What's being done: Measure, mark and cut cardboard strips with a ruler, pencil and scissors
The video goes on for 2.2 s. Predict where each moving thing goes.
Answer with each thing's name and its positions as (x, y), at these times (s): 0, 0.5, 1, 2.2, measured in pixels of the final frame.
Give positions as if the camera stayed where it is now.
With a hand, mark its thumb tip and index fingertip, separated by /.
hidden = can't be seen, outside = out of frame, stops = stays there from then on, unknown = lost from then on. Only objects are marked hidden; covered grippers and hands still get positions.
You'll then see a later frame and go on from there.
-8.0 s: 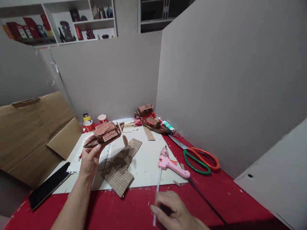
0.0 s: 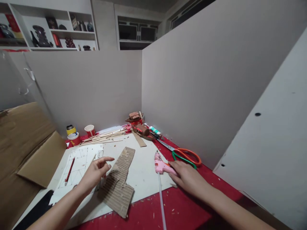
pink hot glue gun: (163, 167) (172, 160) (170, 159) (158, 152)
left hand: (114, 165)/(115, 161) (118, 195)/(117, 186) (119, 196)/(121, 187) (124, 210)/(125, 189)
right hand: (170, 170)/(166, 167) (179, 163)/(171, 158) (169, 164)/(172, 167) (160, 156)/(157, 150)

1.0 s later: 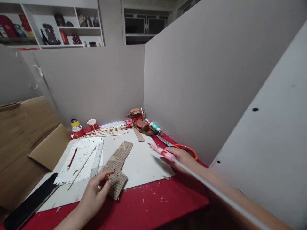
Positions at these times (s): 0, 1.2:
pink hot glue gun: (163, 153) (154, 147)
left hand: (112, 180)/(115, 174) (116, 193)/(118, 176)
right hand: (161, 157)/(165, 160) (156, 150)/(154, 145)

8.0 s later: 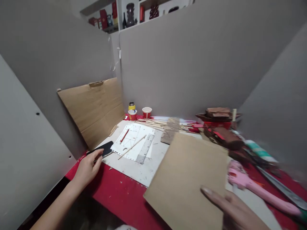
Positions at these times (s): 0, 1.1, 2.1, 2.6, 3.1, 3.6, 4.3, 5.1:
L-shaped corrugated cardboard scrap: (170, 130) (170, 130) (170, 130) (170, 130) (174, 128) (169, 120) (173, 101) (198, 136)
flat rectangular cardboard sheet: (189, 181) (185, 197) (185, 189) (183, 182) (186, 170) (183, 167) (178, 163) (178, 163)
left hand: (103, 157)/(105, 152) (109, 154)/(108, 140) (132, 145)/(129, 142) (153, 136)/(150, 133) (164, 127)/(161, 125) (162, 120)/(160, 119) (163, 114)/(158, 114) (188, 147)/(183, 146)
right hand: (201, 184)/(185, 180) (196, 192)/(181, 187) (193, 181)/(190, 188) (193, 181)/(190, 180) (196, 184)/(188, 179) (194, 179)/(189, 175) (213, 163)/(209, 156) (216, 167)/(209, 175)

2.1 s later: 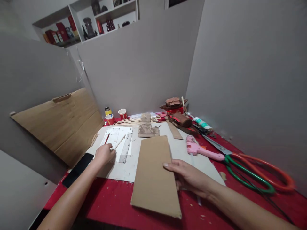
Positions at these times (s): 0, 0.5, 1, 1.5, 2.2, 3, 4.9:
L-shaped corrugated cardboard scrap: (147, 127) (147, 127) (147, 124) (142, 119) (135, 103) (155, 128) (97, 126)
flat rectangular cardboard sheet: (155, 174) (153, 169) (153, 159) (151, 157) (150, 147) stops
left hand: (114, 150)/(112, 148) (131, 137)/(129, 134) (140, 126)/(138, 124) (136, 120)/(135, 119) (131, 116)/(128, 117) (151, 139)/(151, 138) (94, 127)/(90, 125)
right hand: (160, 165)/(162, 171) (161, 165)/(161, 165) (164, 167)/(160, 165) (163, 163)/(160, 161) (171, 145)/(171, 140) (171, 148)/(171, 156) unknown

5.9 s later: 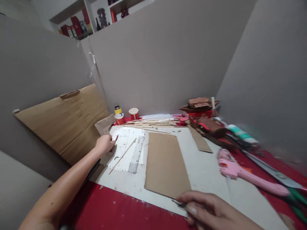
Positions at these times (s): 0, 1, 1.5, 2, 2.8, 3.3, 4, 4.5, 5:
red pencil: (115, 141) (203, 194) (219, 210) (211, 208) (201, 196) (199, 192) (198, 187) (203, 196) (174, 195)
left hand: (112, 142)/(110, 139) (221, 205)/(204, 203) (169, 190)/(152, 195) (163, 188)/(154, 199) unknown
right hand: (183, 200)/(174, 201) (194, 197)/(177, 173) (194, 199)/(183, 179) (190, 203)/(177, 184) (192, 204)/(180, 185) unknown

